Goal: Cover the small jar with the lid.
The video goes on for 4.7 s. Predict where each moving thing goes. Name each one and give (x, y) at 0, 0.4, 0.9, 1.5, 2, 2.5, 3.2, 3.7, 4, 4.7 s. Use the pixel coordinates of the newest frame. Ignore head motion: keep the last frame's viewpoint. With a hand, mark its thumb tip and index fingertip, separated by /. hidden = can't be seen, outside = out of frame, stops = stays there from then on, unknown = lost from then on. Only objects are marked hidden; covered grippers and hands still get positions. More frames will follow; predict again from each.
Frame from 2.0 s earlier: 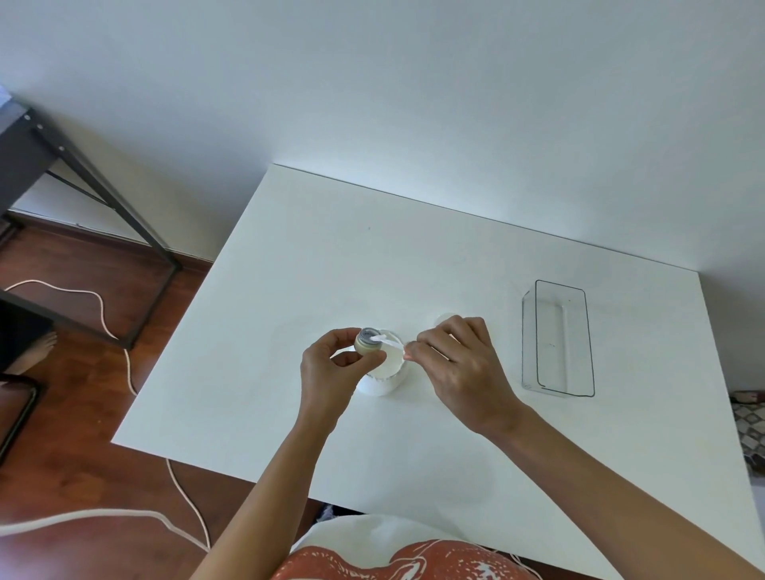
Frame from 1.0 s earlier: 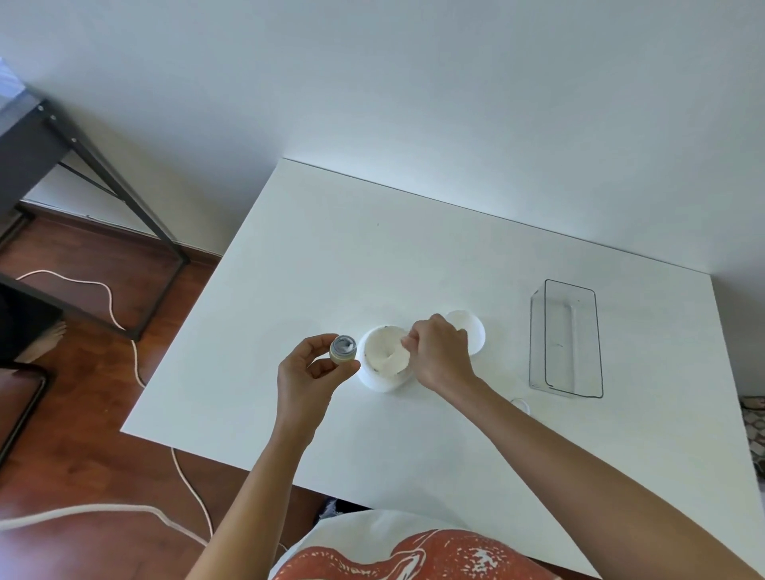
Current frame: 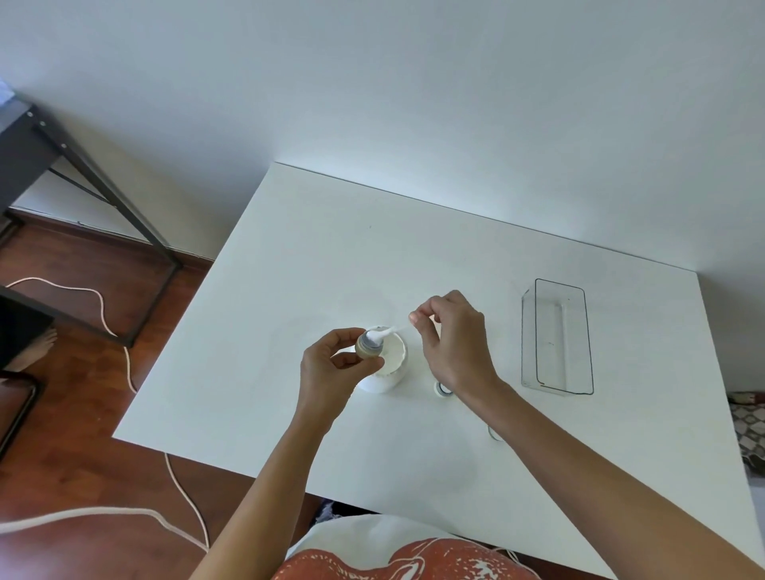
small glass jar: (369, 343) (366, 339) (363, 337) (354, 340) (352, 343) (371, 340) (370, 336) (362, 342) (357, 343) (355, 341)
small white plastic spoon: (394, 326) (387, 341) (401, 329) (405, 333) (408, 335) (399, 324) (390, 344) (413, 321) (395, 347) (413, 333)
left hand: (379, 363)/(369, 337) (377, 356)/(366, 334) (372, 354)/(361, 330) (364, 360)/(353, 334) (363, 361)/(353, 336) (381, 360)/(372, 332) (381, 354)/(370, 330) (373, 361)/(362, 336) (368, 360)/(352, 336) (366, 358)/(359, 329)
right hand: (417, 312)/(416, 321) (410, 332)/(414, 345) (428, 323)/(427, 331) (395, 343)/(397, 353) (431, 319)/(437, 339) (424, 305)/(428, 325) (416, 337)/(415, 350) (440, 317)/(438, 329) (407, 350)/(414, 356) (439, 319)/(441, 339)

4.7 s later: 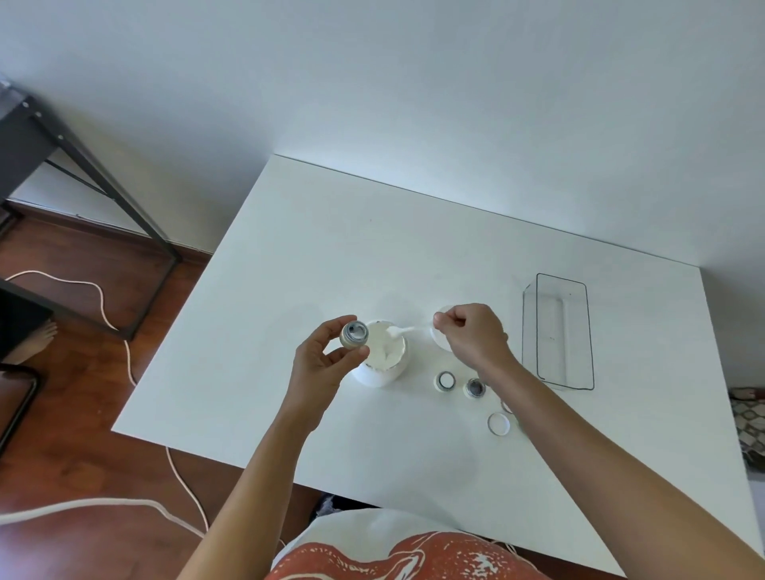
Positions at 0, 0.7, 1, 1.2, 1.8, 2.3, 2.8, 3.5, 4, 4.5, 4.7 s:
small glass jar: (354, 335) (374, 333) (373, 325) (374, 325) (367, 326) (356, 330) (354, 337) (372, 336) (372, 327) (372, 326) (363, 325)
small white plastic spoon: (412, 328) (397, 314) (396, 323) (399, 326) (412, 316) (407, 330) (403, 342) (401, 322) (397, 325) (406, 325) (415, 312)
left hand: (365, 352)/(358, 323) (383, 346)/(378, 324) (381, 341)/(378, 320) (381, 341)/(378, 320) (375, 339)/(372, 319) (361, 342)/(355, 324) (367, 356)/(354, 328) (382, 357)/(371, 330) (382, 345)/(376, 321) (383, 342)/(377, 319) (372, 343)/(367, 319)
right hand: (439, 313)/(441, 333) (422, 292)/(424, 305) (417, 313)/(422, 322) (425, 319)/(427, 327) (448, 307)/(445, 316) (407, 341)/(407, 344) (425, 319)/(431, 340) (424, 305)/(431, 330) (414, 316)/(420, 326) (436, 316)/(437, 324) (442, 307)/(445, 319)

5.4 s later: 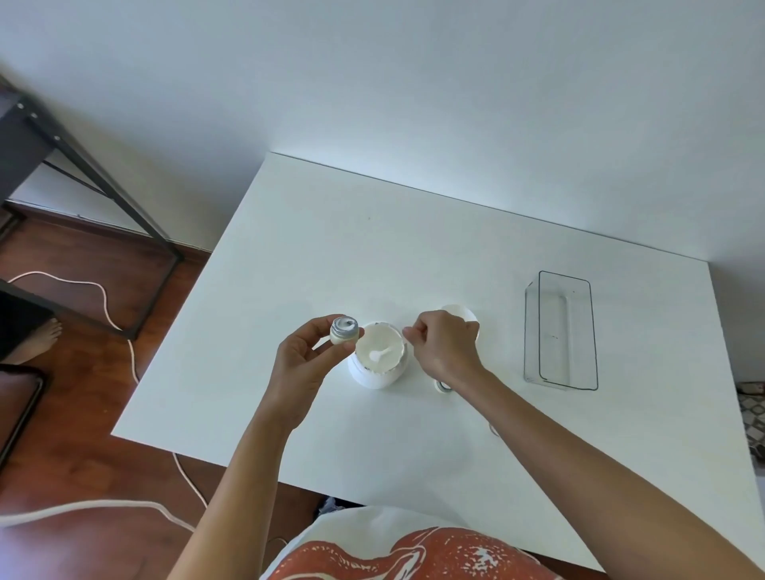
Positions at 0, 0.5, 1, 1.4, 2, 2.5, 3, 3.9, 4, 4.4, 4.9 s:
small glass jar: (344, 330) (357, 326) (367, 330) (366, 326) (358, 326) (346, 331) (348, 336) (369, 335) (370, 335) (367, 332) (362, 329)
small white plastic spoon: (392, 347) (413, 315) (398, 312) (393, 326) (401, 320) (406, 326) (410, 330) (406, 310) (400, 312) (386, 325) (394, 322)
left hand: (353, 344)/(352, 326) (356, 342)/(357, 318) (360, 339)/(370, 317) (354, 332)/(371, 318) (347, 332)/(362, 316) (342, 346)/(347, 319) (353, 352)/(354, 331) (373, 353)/(372, 329) (376, 352)/(372, 329) (378, 346)/(369, 329) (372, 342)/(363, 325)
right hand: (409, 323)/(417, 340) (440, 305)/(448, 326) (427, 295)/(431, 316) (412, 317)/(415, 324) (436, 314)/(437, 325) (390, 331)/(396, 339) (438, 314)/(445, 339) (439, 288)/(442, 311) (431, 291)/(435, 309) (409, 311)/(418, 326) (427, 312)/(432, 330)

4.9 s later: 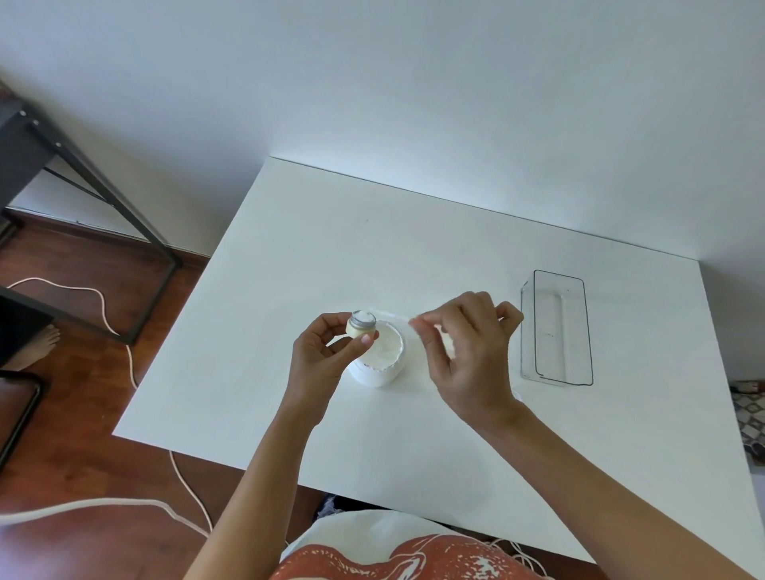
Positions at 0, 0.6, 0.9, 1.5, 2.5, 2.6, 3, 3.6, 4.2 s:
small glass jar: (361, 325) (365, 327) (369, 329) (368, 328) (361, 337) (357, 335) (339, 331) (338, 332) (351, 331)
small white plastic spoon: (392, 317) (406, 315) (405, 318) (405, 315) (396, 328) (400, 328) (402, 338) (411, 357) (416, 317)
left hand: (370, 338)/(362, 322) (377, 347)/(364, 318) (377, 344)/(360, 319) (357, 327)/(374, 314) (350, 318)/(376, 341) (344, 316)/(372, 338) (323, 319)/(355, 329) (322, 322)/(351, 330) (338, 327)/(360, 319)
right hand: (424, 307)/(429, 324) (435, 302)/(439, 328) (434, 303)/(439, 329) (437, 299)/(442, 328) (419, 311)/(424, 333) (424, 312)/(428, 336) (424, 325)/(427, 338) (452, 352)/(432, 359) (448, 305)/(445, 320)

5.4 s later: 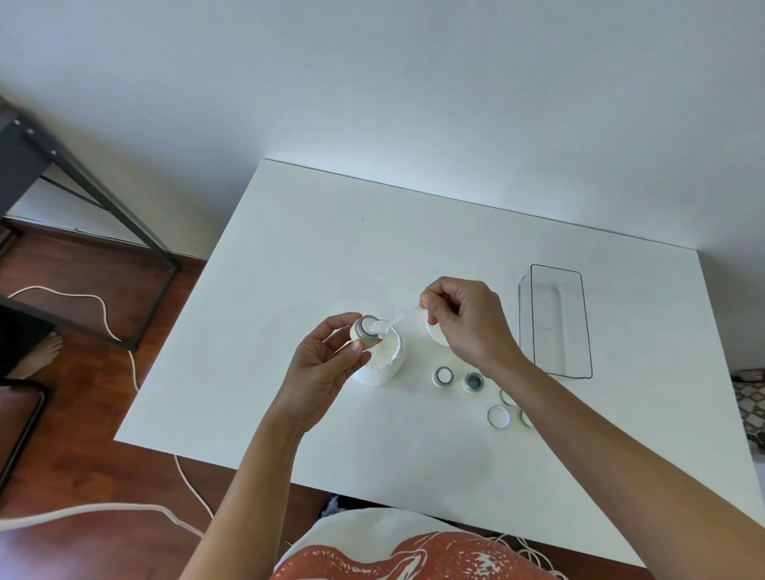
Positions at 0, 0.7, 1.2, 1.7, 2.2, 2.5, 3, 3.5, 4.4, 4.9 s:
small glass jar: (367, 331) (350, 336) (343, 332) (350, 335) (370, 336) (369, 335) (368, 333) (351, 336) (380, 373) (454, 416)
small white plastic spoon: (400, 318) (399, 331) (408, 350) (424, 338) (404, 315) (404, 318) (402, 322) (411, 317) (450, 329) (534, 355)
left hand: (361, 345)/(364, 320) (352, 357)/(345, 328) (346, 352)/(344, 324) (359, 359)/(349, 326) (375, 357)/(371, 324) (376, 359)/(369, 326) (378, 356)/(360, 327) (362, 358)/(342, 333) (387, 394)/(369, 360) (456, 432)/(444, 393)
right hand: (428, 295)/(423, 311) (423, 323)/(419, 332) (460, 355)/(433, 356) (453, 322)/(446, 335) (439, 289)/(429, 303) (438, 292)/(429, 307) (436, 298)/(426, 312) (439, 314)/(432, 322) (476, 326)/(470, 328) (564, 371)/(555, 370)

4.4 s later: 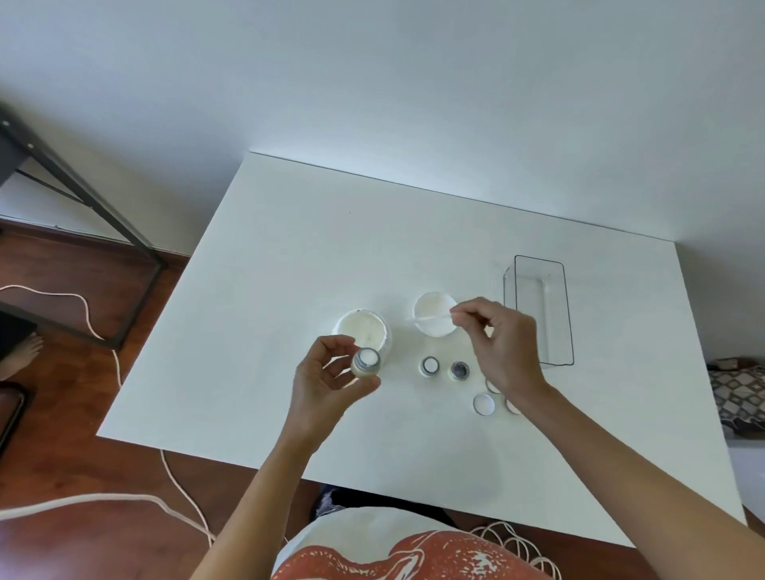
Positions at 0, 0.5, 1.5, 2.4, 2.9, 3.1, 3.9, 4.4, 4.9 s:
small glass jar: (366, 362) (440, 404) stops
small glass jar: (459, 371) (459, 371) (460, 372) (372, 346) (312, 341) (314, 339) (348, 331) (340, 326) (336, 320)
small white plastic spoon: (434, 317) (517, 342) (545, 345) (422, 308) (382, 327) (369, 334) (381, 309) (354, 324) (361, 317)
left hand: (373, 383)/(355, 350) (442, 420)/(430, 382) (455, 386)/(454, 359) (381, 364)/(368, 342) (325, 357)/(307, 337) (326, 355)/(306, 332) (358, 351)/(349, 325) (352, 342)/(341, 320) (349, 337)/(337, 313)
right hand: (459, 314)/(454, 316) (545, 357)/(537, 356) (560, 364)/(562, 360) (448, 304)/(442, 306) (373, 314)/(379, 320) (374, 320)/(385, 332) (401, 288)/(403, 312) (373, 315)/(369, 319) (395, 305)/(387, 311)

